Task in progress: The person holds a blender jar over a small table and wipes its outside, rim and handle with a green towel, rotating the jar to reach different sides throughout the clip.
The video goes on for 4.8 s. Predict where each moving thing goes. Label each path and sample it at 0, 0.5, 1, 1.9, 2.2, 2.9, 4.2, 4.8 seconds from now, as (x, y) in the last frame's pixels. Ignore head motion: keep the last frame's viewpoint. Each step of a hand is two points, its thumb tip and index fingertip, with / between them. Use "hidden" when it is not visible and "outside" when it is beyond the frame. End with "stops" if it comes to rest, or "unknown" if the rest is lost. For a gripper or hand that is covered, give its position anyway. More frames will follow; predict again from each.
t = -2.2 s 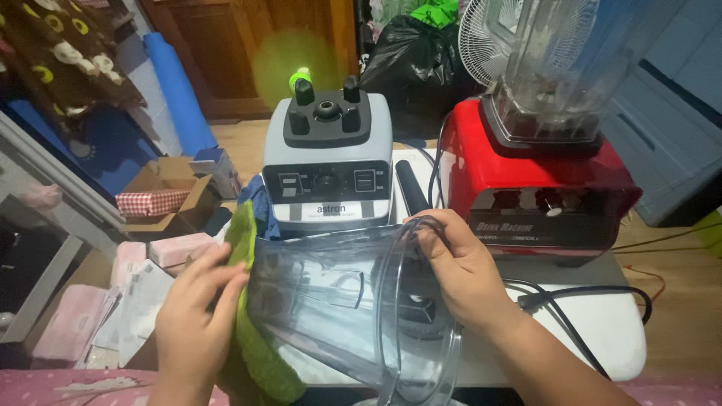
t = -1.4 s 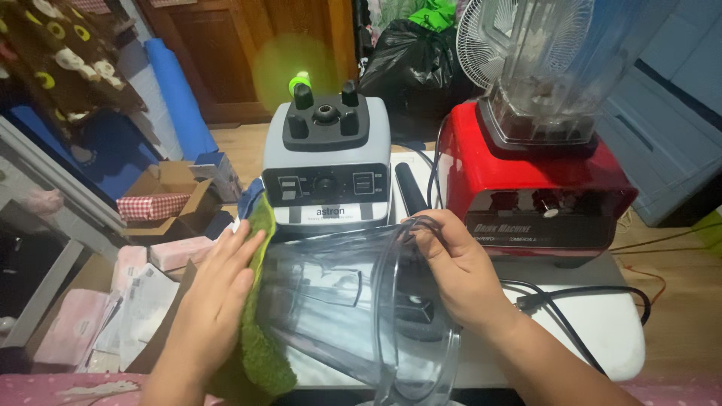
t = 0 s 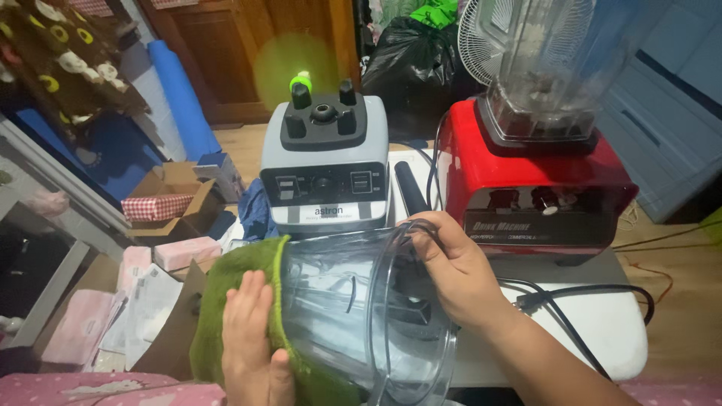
clear blender jar: (347, 307) (389, 311) (363, 306) (350, 309) (345, 307) (381, 311) (395, 314) (343, 311)
green towel: (259, 316) (272, 279) (281, 291) (272, 310) (266, 316) (273, 294) (268, 291) (246, 313)
left hand: (282, 353)/(264, 286) (371, 341)/(374, 246) (323, 324)/(309, 288) (281, 299)/(270, 284) (267, 290)/(264, 254) (346, 273)/(359, 230) (356, 299)/(378, 234) (272, 347)/(260, 279)

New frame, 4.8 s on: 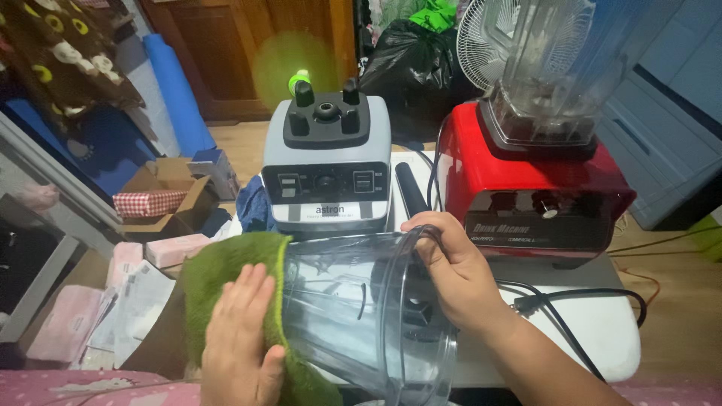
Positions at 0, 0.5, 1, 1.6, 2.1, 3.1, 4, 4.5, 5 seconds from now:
clear blender jar: (347, 309) (333, 303) (334, 294) (338, 262) (341, 255) (356, 260) (363, 261) (352, 261) (373, 252)
green towel: (250, 310) (252, 353) (247, 350) (235, 332) (239, 322) (285, 324) (275, 279) (276, 295) (274, 279)
left hand: (278, 344)/(264, 276) (221, 313)/(199, 282) (204, 287)/(201, 263) (229, 247)/(243, 265) (244, 229)/(246, 244) (269, 256)/(259, 248) (325, 280)/(312, 221) (294, 282)/(281, 223) (346, 315)/(345, 276)
right hand: (421, 243)/(407, 234) (418, 246)/(402, 238) (424, 243)/(397, 221) (431, 218)/(406, 185) (424, 209)/(407, 198) (435, 220)/(420, 198) (433, 226)/(426, 189) stops

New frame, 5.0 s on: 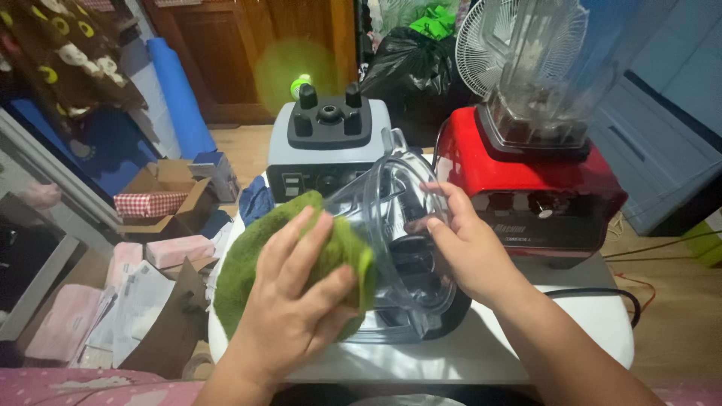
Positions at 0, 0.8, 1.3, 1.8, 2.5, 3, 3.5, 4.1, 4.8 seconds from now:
clear blender jar: (375, 248) (389, 230) (356, 256) (394, 248) (376, 250) (362, 254) (342, 257) (331, 260) (327, 251)
green towel: (282, 268) (308, 258) (276, 281) (318, 292) (310, 293) (301, 298) (266, 321) (243, 318) (229, 309)
left hand: (350, 305)/(349, 266) (381, 298)/(387, 256) (321, 306)/(302, 237) (384, 306)/(353, 204) (375, 303)/(331, 204) (362, 316)/(315, 211) (261, 301)/(236, 250) (228, 286)/(202, 264) (229, 252)/(242, 255)
right hand: (432, 221)/(427, 188) (432, 221)/(427, 189) (430, 227)/(425, 194) (425, 231)/(422, 197) (425, 225)/(421, 194) (421, 231)/(417, 200) (424, 232)/(419, 200) (434, 236)/(431, 196) (423, 282)/(413, 253)

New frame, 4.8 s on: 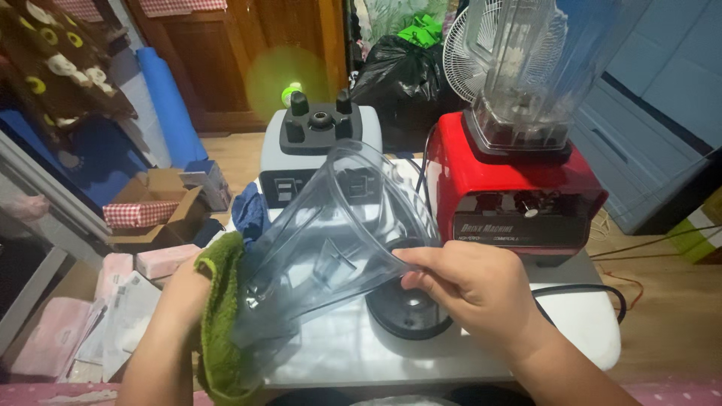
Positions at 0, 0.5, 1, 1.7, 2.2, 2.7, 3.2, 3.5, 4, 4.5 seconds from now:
clear blender jar: (322, 254) (322, 253) (327, 251) (362, 221) (335, 249) (334, 261) (328, 268) (338, 262) (374, 245) (347, 239)
green towel: (223, 316) (211, 305) (245, 316) (271, 283) (275, 296) (230, 286) (239, 222) (237, 248) (271, 285) (280, 299)
left hand: (224, 258)/(236, 261) (183, 264)/(180, 229) (221, 316)/(245, 255) (364, 283)/(325, 231) (283, 311)/(274, 266) (244, 283)/(227, 268) (238, 198)/(238, 185) (243, 249)/(237, 223) (358, 299)/(323, 223) (377, 333)/(409, 303)
right hand: (415, 280)/(405, 252) (401, 287)/(394, 268) (397, 289)/(394, 272) (404, 293)/(399, 275) (398, 302)/(393, 282) (402, 325)/(393, 285) (399, 317)/(403, 304) (405, 298)/(409, 288) (405, 319)/(397, 295) (420, 333)/(399, 286)

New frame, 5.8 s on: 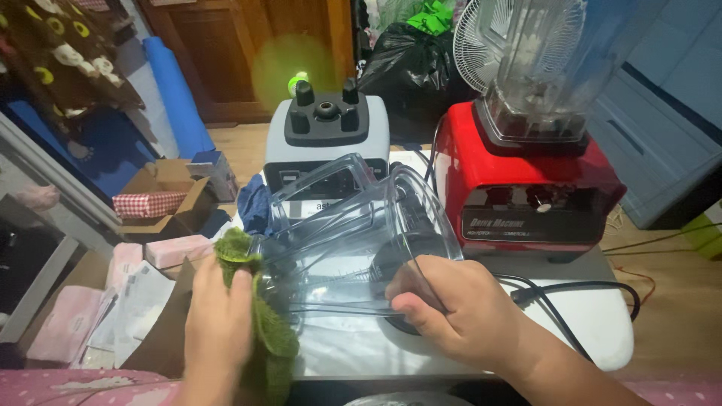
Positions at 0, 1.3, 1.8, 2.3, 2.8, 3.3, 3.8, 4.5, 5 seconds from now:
clear blender jar: (344, 257) (347, 260) (348, 259) (351, 257) (349, 258) (349, 258) (348, 261) (329, 282) (313, 270)
green towel: (257, 316) (253, 324) (245, 334) (259, 330) (255, 326) (251, 322) (252, 328) (222, 351) (220, 353)
left hand: (243, 276)/(230, 251) (245, 243)/(244, 222) (218, 272)/(215, 267) (246, 303)/(245, 256) (253, 256)/(260, 228) (247, 329)/(243, 276) (250, 272)/(251, 235) (205, 265)/(232, 260) (170, 289)/(182, 287)
right hand: (396, 301)/(401, 295) (400, 311)/(410, 305) (402, 308)/(413, 302) (403, 307)/(412, 302) (398, 307)/(410, 300) (400, 306)/(414, 299) (402, 304)/(411, 298) (403, 372)/(412, 339) (408, 342)/(392, 315)

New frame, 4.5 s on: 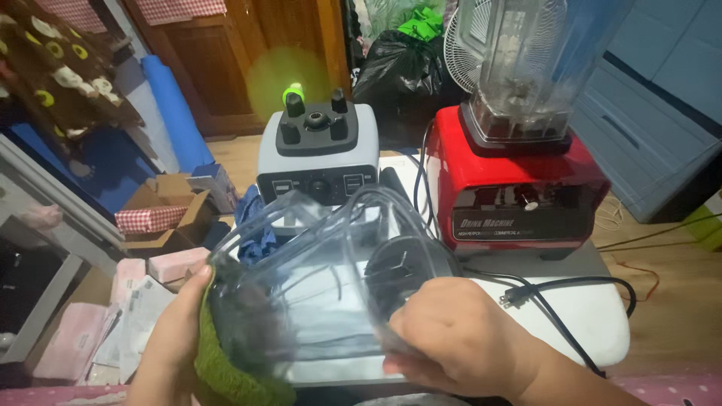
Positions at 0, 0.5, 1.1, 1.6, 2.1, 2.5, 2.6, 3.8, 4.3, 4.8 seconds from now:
clear blender jar: (322, 288) (305, 277) (313, 266) (316, 264) (324, 262) (325, 265) (325, 265) (326, 274) (321, 277) (328, 268)
green towel: (221, 361) (219, 363) (238, 363) (193, 337) (250, 341) (240, 321) (239, 321) (229, 323) (223, 328) (234, 327)
left hand: (201, 276)/(228, 271) (168, 301)/(180, 299) (196, 310)/(192, 305) (127, 303)/(126, 292) (229, 294)/(232, 266) (237, 253)/(248, 251) (234, 252)/(247, 251) (215, 263)/(220, 258) (181, 298)/(192, 286) (189, 308)/(188, 290)
right hand: (390, 372)/(399, 340) (394, 342)/(376, 317) (434, 306)/(396, 289) (426, 299)/(400, 293) (437, 305)/(407, 296) (442, 312)/(405, 304) (437, 309)/(404, 300) (447, 323)/(412, 318) (439, 269)/(421, 244) (452, 230)/(418, 212)

